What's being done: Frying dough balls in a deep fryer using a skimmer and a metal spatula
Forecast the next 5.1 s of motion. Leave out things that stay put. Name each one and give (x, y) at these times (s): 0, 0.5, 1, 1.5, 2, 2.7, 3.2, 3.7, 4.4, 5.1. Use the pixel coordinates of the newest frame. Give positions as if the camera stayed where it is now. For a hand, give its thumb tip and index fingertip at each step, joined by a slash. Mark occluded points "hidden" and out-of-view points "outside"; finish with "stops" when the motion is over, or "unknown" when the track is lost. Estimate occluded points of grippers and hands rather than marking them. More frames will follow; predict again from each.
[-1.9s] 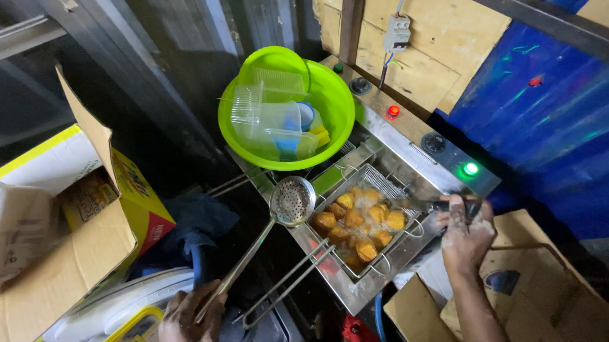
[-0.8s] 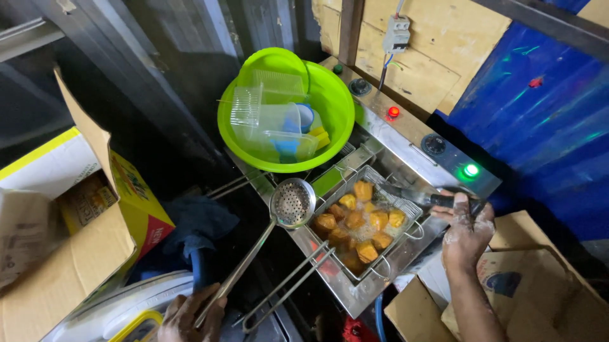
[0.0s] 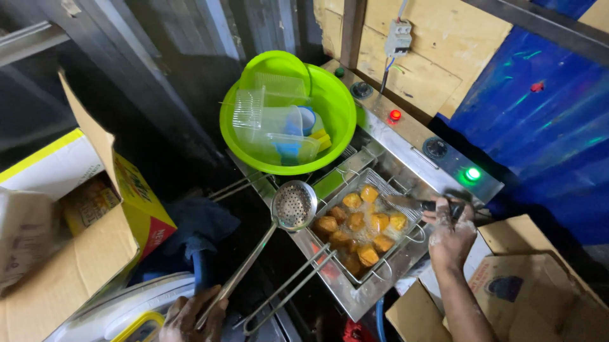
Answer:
perforated metal skimmer: (274, 225) (274, 225) (274, 226) (274, 226) (274, 226) (274, 226) (294, 229) (351, 248) (376, 237) (371, 247)
black-handled metal spatula: (421, 204) (415, 203) (414, 205) (413, 206) (405, 206) (404, 200) (403, 209) (395, 216) (425, 216) (399, 209)
left hand: (224, 302)/(216, 287) (222, 303)/(216, 286) (222, 301)/(218, 286) (224, 304)/(218, 287) (225, 303)/(218, 286) (223, 303)/(218, 287) (253, 293)/(246, 277) (320, 288)/(328, 280) (361, 273)/(361, 284) (373, 303)/(373, 305)
right hand: (443, 200)/(447, 201) (435, 202)/(438, 199) (418, 193)/(424, 205) (418, 196)/(424, 195) (408, 203)/(411, 200) (417, 206)/(417, 199) (417, 204)/(421, 205) (405, 216)/(411, 218) (429, 216)/(435, 209) (413, 207)/(413, 208)

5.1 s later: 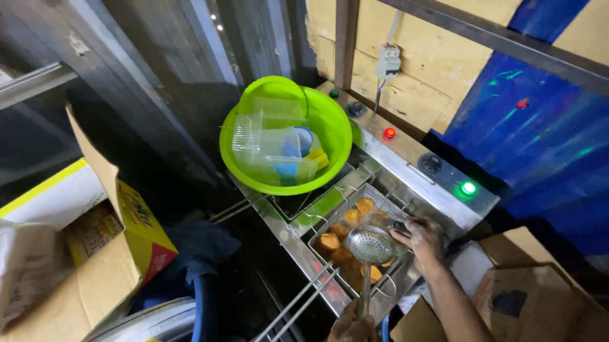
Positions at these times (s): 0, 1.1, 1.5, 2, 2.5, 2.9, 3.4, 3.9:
perforated metal skimmer: (367, 266) (372, 254) (370, 253) (346, 257) (311, 250) (310, 252) (310, 246) (304, 240)
black-handled metal spatula: (395, 225) (411, 227) (431, 242) (448, 243) (437, 252) (433, 254) (407, 246) (404, 242)
golden fried dough ball: hidden (371, 223) (369, 222) (356, 222) (334, 218) (337, 232) (339, 237) (322, 227)
left hand: (371, 324)/(371, 326) (379, 325)/(377, 331) (363, 312)/(360, 316) (322, 322)/(312, 326) (258, 316)/(245, 324) (253, 317)/(251, 312) (252, 310)/(251, 308) (249, 307)/(249, 299)
right hand: (409, 223)/(409, 224) (434, 234)/(429, 233) (469, 252)/(466, 246) (474, 250)/(471, 246) (459, 256)/(455, 249) (451, 256)/(451, 250) (422, 242)/(421, 237) (418, 240)/(419, 235)

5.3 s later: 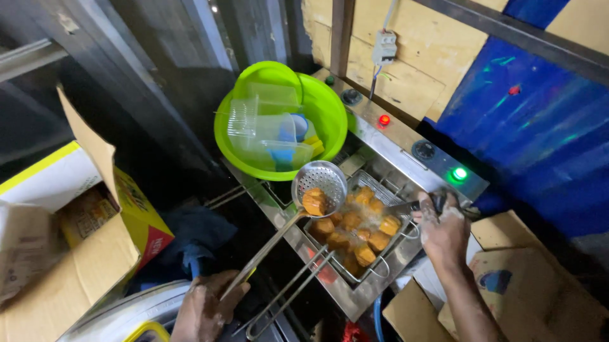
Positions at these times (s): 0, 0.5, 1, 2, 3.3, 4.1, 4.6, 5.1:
black-handled metal spatula: (411, 206) (406, 214) (401, 209) (404, 216) (407, 222) (418, 223) (422, 225) (413, 221)
left hand: (247, 283)/(247, 288) (247, 282)/(249, 281) (247, 281)/(247, 291) (244, 281)/(246, 275) stops
right hand: (420, 195)/(432, 196) (416, 195)/(423, 202) (399, 212)/(402, 205) (404, 204)/(405, 199) (414, 210)/(419, 213) (447, 205)/(449, 209) (445, 213)/(444, 216) (446, 211)/(448, 212)

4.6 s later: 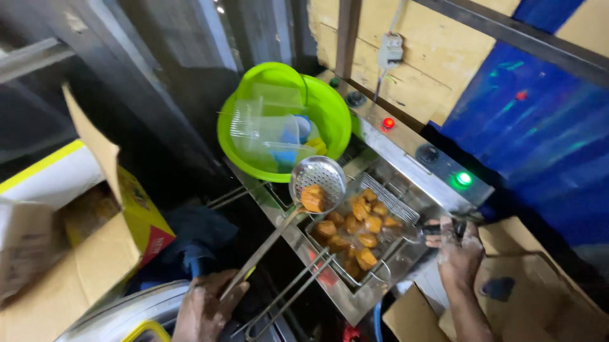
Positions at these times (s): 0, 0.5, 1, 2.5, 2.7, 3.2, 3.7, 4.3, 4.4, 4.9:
perforated metal skimmer: (296, 212) (297, 213) (298, 210) (296, 213) (297, 214) (340, 243) (338, 247) (338, 241) stops
black-handled metal spatula: (423, 230) (415, 226) (395, 246) (425, 223) (433, 233) (428, 235) (412, 237) (418, 233) (415, 229) (415, 222)
golden fried dough ball: (312, 199) (313, 199) (314, 197) (311, 201) (313, 201) (354, 225) (342, 212) (354, 208) stops
left hand: (245, 284)/(245, 277) (246, 283)/(247, 275) (248, 282)/(249, 282) (245, 285)/(245, 278) (247, 285)/(249, 277) (306, 299)/(304, 290) (315, 301)/(315, 303) (314, 277)/(309, 284) (314, 275)/(312, 279) (315, 278)/(315, 282)
right hand: (447, 218)/(446, 221) (448, 216)/(450, 217) (415, 235)/(413, 235) (441, 230)/(441, 225) (451, 235)/(452, 232) (446, 234)/(450, 233) (413, 238)/(414, 236) (428, 227)/(430, 228) (429, 226)/(431, 226) (443, 219)/(442, 218)

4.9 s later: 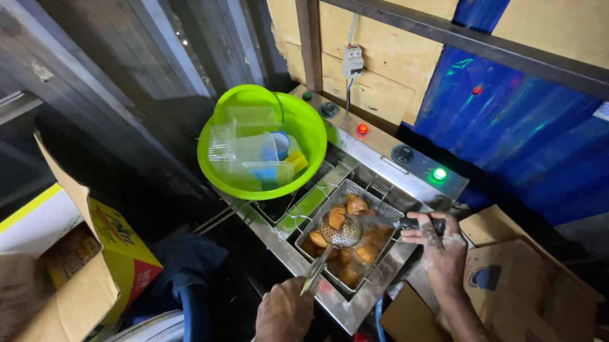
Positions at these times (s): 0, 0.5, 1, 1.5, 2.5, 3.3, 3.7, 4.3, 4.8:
perforated metal skimmer: (329, 250) (344, 249) (351, 253) (342, 246) (302, 243) (287, 233) (289, 239) stops
black-handled metal spatula: (397, 222) (394, 213) (399, 216) (414, 220) (372, 267) (399, 235) (384, 245) (389, 236) (390, 234)
golden fried dough ball: (336, 218) (347, 218) (349, 233) (341, 220) (310, 225) (294, 216) (298, 224) stops
golden fried dough ball: (356, 204) (356, 204) (360, 217) (354, 204) (324, 210) (312, 205) (313, 214) (309, 214) (309, 218)
left hand: (307, 290)/(309, 293) (325, 286)/(326, 292) (333, 299)/(334, 292) (323, 308)/(316, 288) (252, 307)/(253, 308) (238, 306)/(237, 301) (238, 305)/(244, 301) (236, 306)/(240, 306) (236, 307)/(242, 307)
right hand: (422, 217)/(422, 216) (404, 217)/(402, 209) (404, 205)/(408, 206) (441, 212)/(445, 204) (381, 271)/(376, 265) (405, 242)/(403, 233) (384, 251)/(383, 241) (392, 231)/(395, 231) (401, 224)/(405, 221)

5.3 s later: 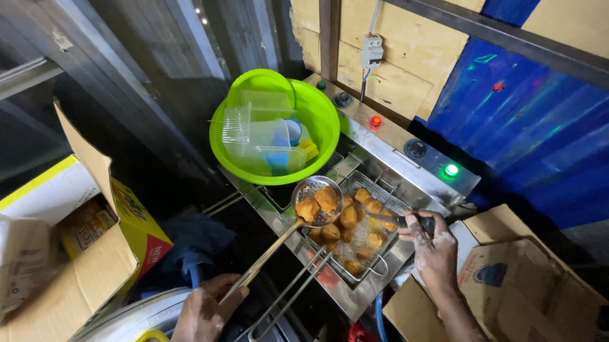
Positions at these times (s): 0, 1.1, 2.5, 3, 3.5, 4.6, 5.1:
perforated metal skimmer: (298, 224) (293, 219) (332, 240) (335, 235) (333, 237) (341, 245) (354, 244)
black-handled metal spatula: (396, 220) (366, 239) (414, 228) (413, 224) (413, 219) (428, 209) (432, 214)
golden fried dough ball: (307, 209) (301, 203) (339, 223) (344, 216) (343, 217) (366, 232) (367, 229)
golden fried dough ball: (326, 199) (321, 192) (356, 214) (358, 205) (357, 207) (365, 214) (375, 213)
left hand: (245, 285)/(248, 284) (245, 283)/(246, 281) (295, 292)/(296, 289) (311, 277)/(307, 278) (314, 270)/(308, 273) (320, 273)/(315, 284) (329, 278)/(325, 286)
right hand: (408, 218)/(410, 215) (373, 247)/(372, 236) (426, 236)/(424, 229) (433, 233)/(434, 229) (435, 217)/(434, 216) (451, 196)/(451, 200) (450, 201)/(450, 206)

